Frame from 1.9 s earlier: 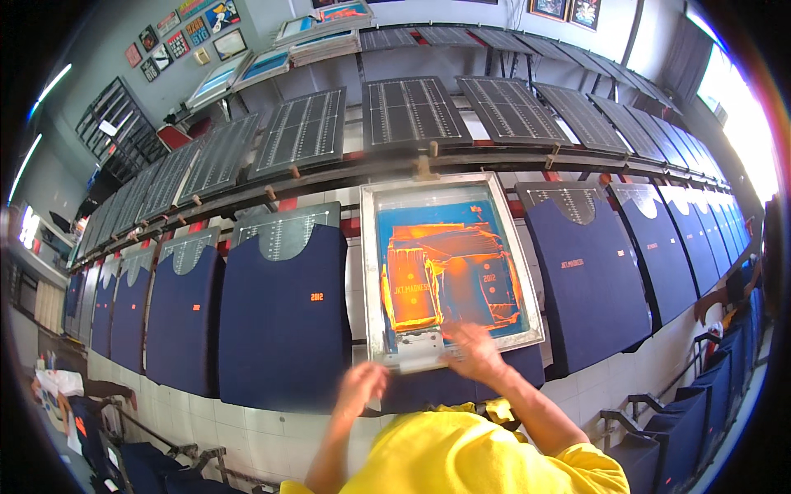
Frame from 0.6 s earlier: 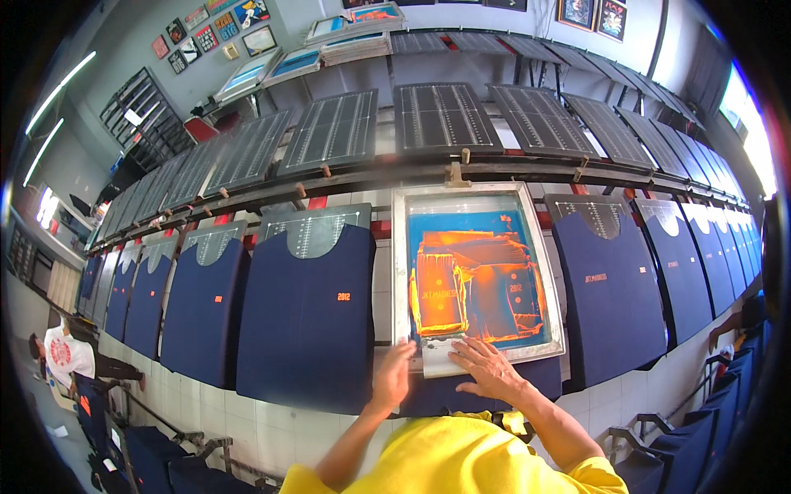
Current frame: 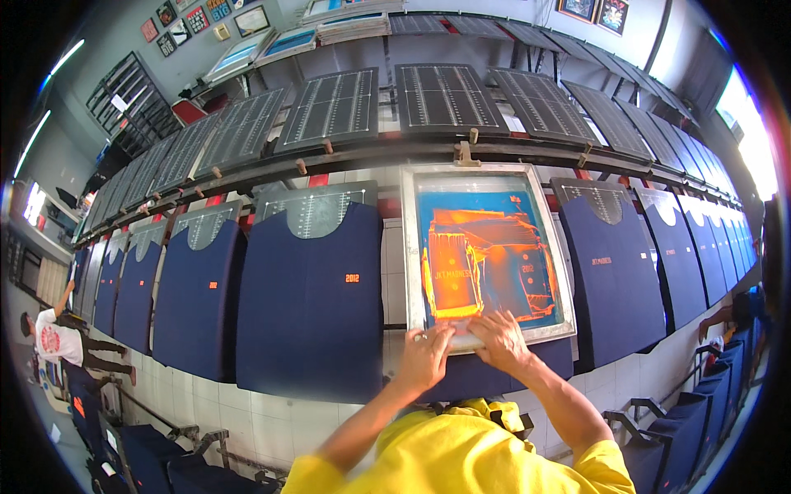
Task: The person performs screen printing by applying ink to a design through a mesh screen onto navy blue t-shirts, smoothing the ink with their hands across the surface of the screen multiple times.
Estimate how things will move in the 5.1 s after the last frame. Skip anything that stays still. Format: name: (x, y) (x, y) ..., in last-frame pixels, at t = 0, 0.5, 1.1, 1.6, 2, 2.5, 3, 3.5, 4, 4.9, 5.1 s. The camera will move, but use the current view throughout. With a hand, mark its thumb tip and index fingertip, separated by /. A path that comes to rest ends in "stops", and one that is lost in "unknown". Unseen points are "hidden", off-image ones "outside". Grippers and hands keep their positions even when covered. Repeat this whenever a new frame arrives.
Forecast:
aluminium printing screen with blue mesh and orange ink: (484, 252) (484, 252) (484, 252) (484, 252) (484, 252) (484, 252) (484, 252) (481, 253) (483, 254) (436, 257) (381, 267)
small metal-handled squeegee: (459, 337) (450, 256) (454, 279) (458, 332) (453, 251) (460, 331) (460, 343) stops
left hand: (445, 345)/(453, 330) (433, 262)/(440, 246) (435, 284)/(442, 271) (441, 344)/(449, 328) (437, 251)/(442, 244) (446, 341)/(454, 324) (427, 345)/(424, 328) (398, 309)/(397, 303) (396, 298)/(396, 292) (350, 309)/(347, 295) (298, 318)/(300, 304)
right hand: (481, 345)/(472, 327) (463, 263)/(461, 254) (464, 280)/(462, 273) (478, 334)/(471, 325) (466, 253)/(466, 250) (482, 335)/(473, 322) (491, 338)/(498, 315) (569, 274)/(562, 267) (562, 272)/(559, 260) (559, 281)/(539, 268) (499, 288)/(484, 275)

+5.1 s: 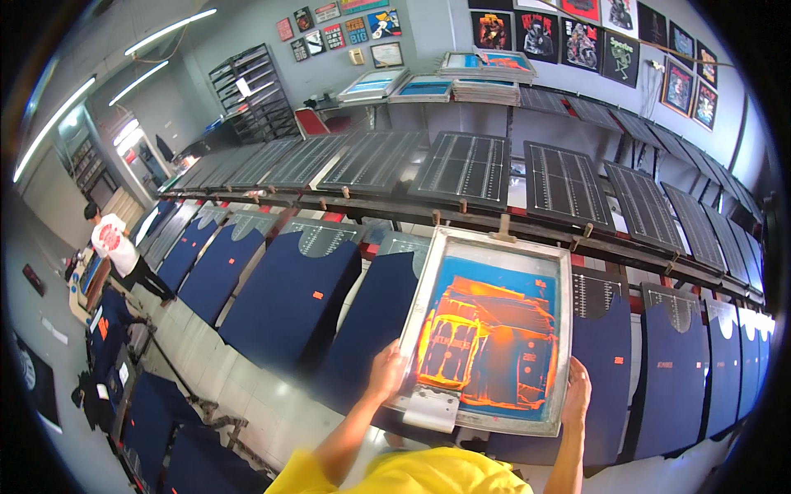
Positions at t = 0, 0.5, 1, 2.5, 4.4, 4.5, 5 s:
aluminium printing screen with blue mesh and orange ink: (491, 330) (432, 311) (429, 307) (419, 306) (415, 305) (415, 305) (426, 308)
small metal-handled squeegee: (431, 409) (431, 409) (431, 409) (431, 409) (380, 372) (377, 370) (372, 369)
left hand: (398, 353)/(401, 340) (347, 318)/(357, 318) (348, 315)/(358, 315) (310, 320)/(320, 322) (361, 384)/(369, 393) (348, 393)/(353, 403) (344, 333)/(350, 327)
right hand: (582, 372)/(571, 358) (507, 351)/(507, 340) (502, 350)/(505, 339) (471, 360)/(475, 346) (370, 386)/(375, 364) (367, 387)/(375, 365) (498, 361)/(506, 350)

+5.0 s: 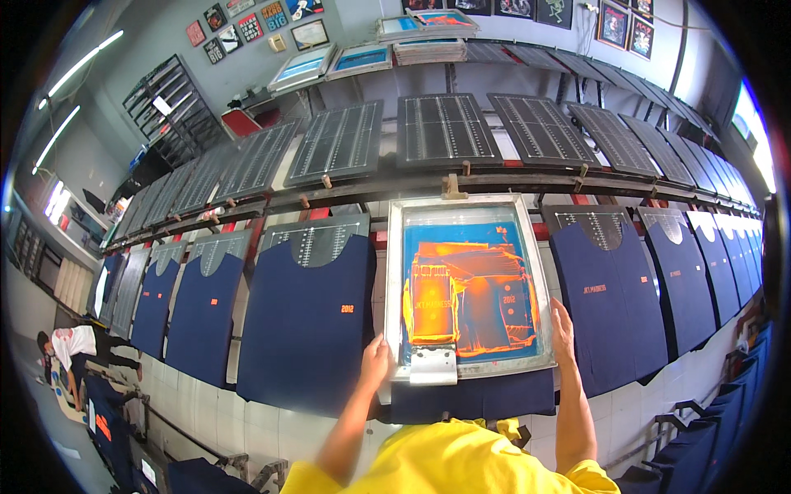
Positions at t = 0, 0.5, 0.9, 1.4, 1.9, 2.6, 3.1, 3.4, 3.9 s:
small metal-handled squeegee: (433, 366) (433, 366) (435, 365) (436, 358) (436, 290) (436, 295) (438, 362) (439, 288) (441, 356)
left hand: (383, 340)/(384, 331) (383, 345)/(385, 335) (396, 370)/(403, 356) (414, 367)/(422, 353) (413, 299)/(423, 285) (415, 298)/(421, 285) (416, 368)/(423, 352) (417, 288)/(422, 278) (423, 370)/(425, 354)
right hand: (553, 311)/(552, 299) (548, 316)/(553, 300) (453, 387)/(446, 363) (452, 370)/(443, 355) (445, 297)/(443, 288) (448, 295)/(443, 290) (452, 359)/(447, 353) (450, 291)/(446, 284) (454, 364)/(446, 350)

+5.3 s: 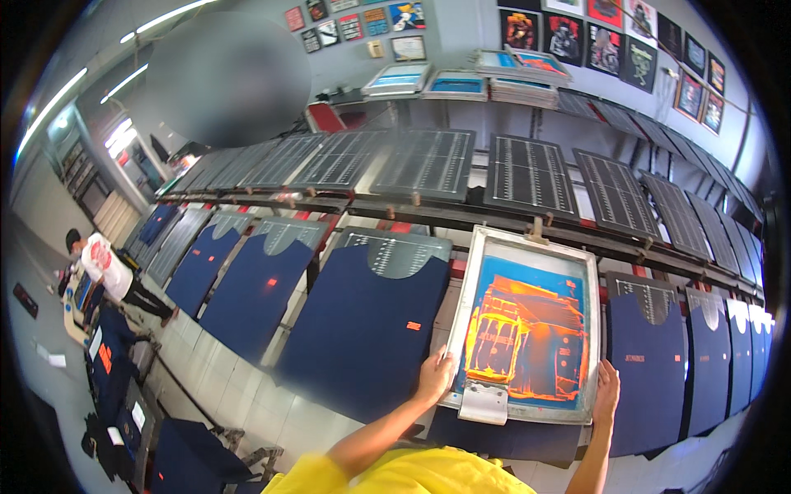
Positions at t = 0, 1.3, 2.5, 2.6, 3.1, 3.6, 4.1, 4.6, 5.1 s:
aluminium printing screen with blue mesh and orange ink: (526, 326) (376, 299) (385, 302) (384, 300) (370, 296) stops
small metal-handled squeegee: (484, 403) (484, 403) (484, 403) (484, 403) (484, 403) (328, 358) (350, 311) (350, 298) (318, 355)
left hand: (449, 354)/(445, 343) (302, 312)/(308, 309) (307, 314)/(314, 311) (304, 313)/(311, 309) (272, 309)/(283, 306) (296, 367)/(304, 376) (319, 363)/(322, 377) (321, 366)/(323, 378) (320, 374)/(324, 381)
right hand: (616, 373)/(604, 361) (447, 349)/(449, 340) (443, 350)/(452, 340) (442, 350)/(450, 339) (402, 352)/(403, 340) (320, 376)/(314, 353) (339, 317)/(341, 308) (349, 306)/(349, 297) (322, 374)/(325, 352)

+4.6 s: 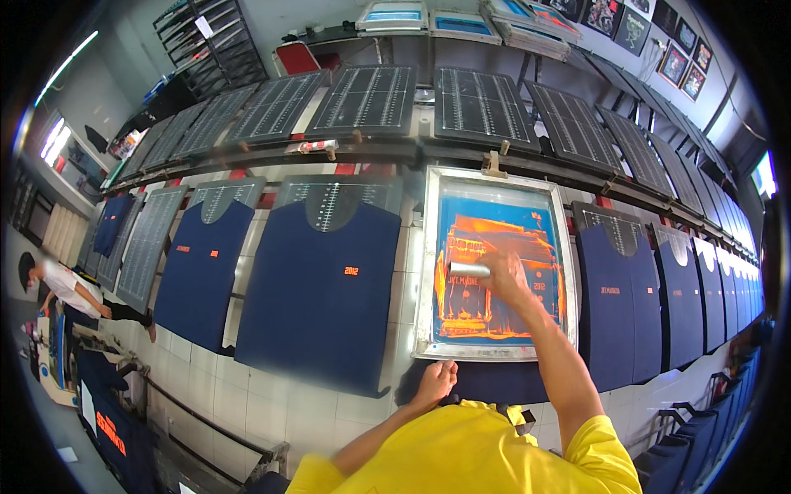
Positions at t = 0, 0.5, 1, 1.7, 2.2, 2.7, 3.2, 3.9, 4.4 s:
small metal-handled squeegee: (471, 269) (466, 349) (467, 350) (467, 350) (467, 350) (465, 351) (466, 334) (470, 263) (466, 306)
left hand: (451, 358)/(455, 371) (453, 368)/(458, 374) (403, 321)/(405, 313) (407, 310)/(410, 297) (408, 308)/(408, 295) (433, 357)/(438, 344) (449, 343)/(459, 325) (446, 267)/(460, 252) (446, 320)/(457, 301)
right hand: (480, 280)/(479, 270) (471, 369)/(475, 343) (544, 320)/(552, 304) (578, 305)/(573, 293) (563, 308)/(574, 291) (477, 374)/(472, 347) (482, 346)/(478, 326) (479, 270)/(477, 260) (484, 315)/(479, 306)

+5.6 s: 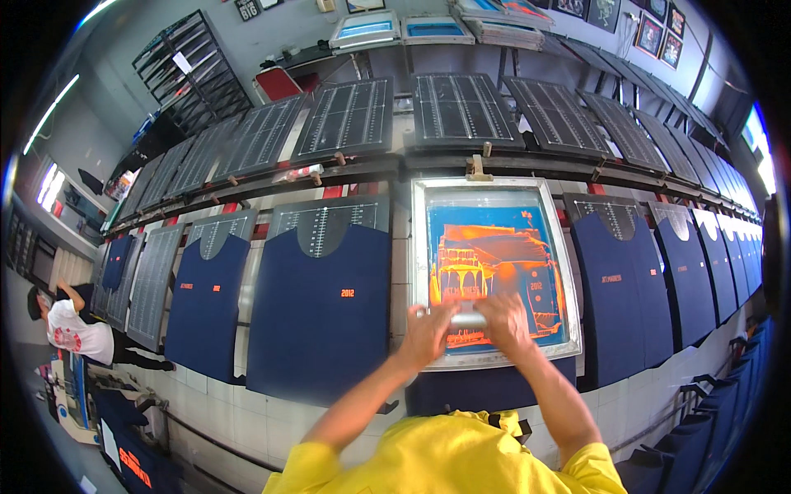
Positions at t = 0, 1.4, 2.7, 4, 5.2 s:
aluminium printing screen with blue mesh and orange ink: (492, 268) (485, 265) (486, 270) (359, 291) (334, 275)
small metal-handled squeegee: (467, 317) (466, 359) stops
left hand: (446, 327)/(458, 309) (428, 321)/(421, 306) (408, 321)/(406, 312) (277, 331)/(279, 319) (260, 317)/(263, 308)
right hand: (482, 319)/(480, 308) (581, 294)/(584, 281) (580, 295)/(573, 285) (466, 328)/(460, 307) (406, 307)/(412, 294)

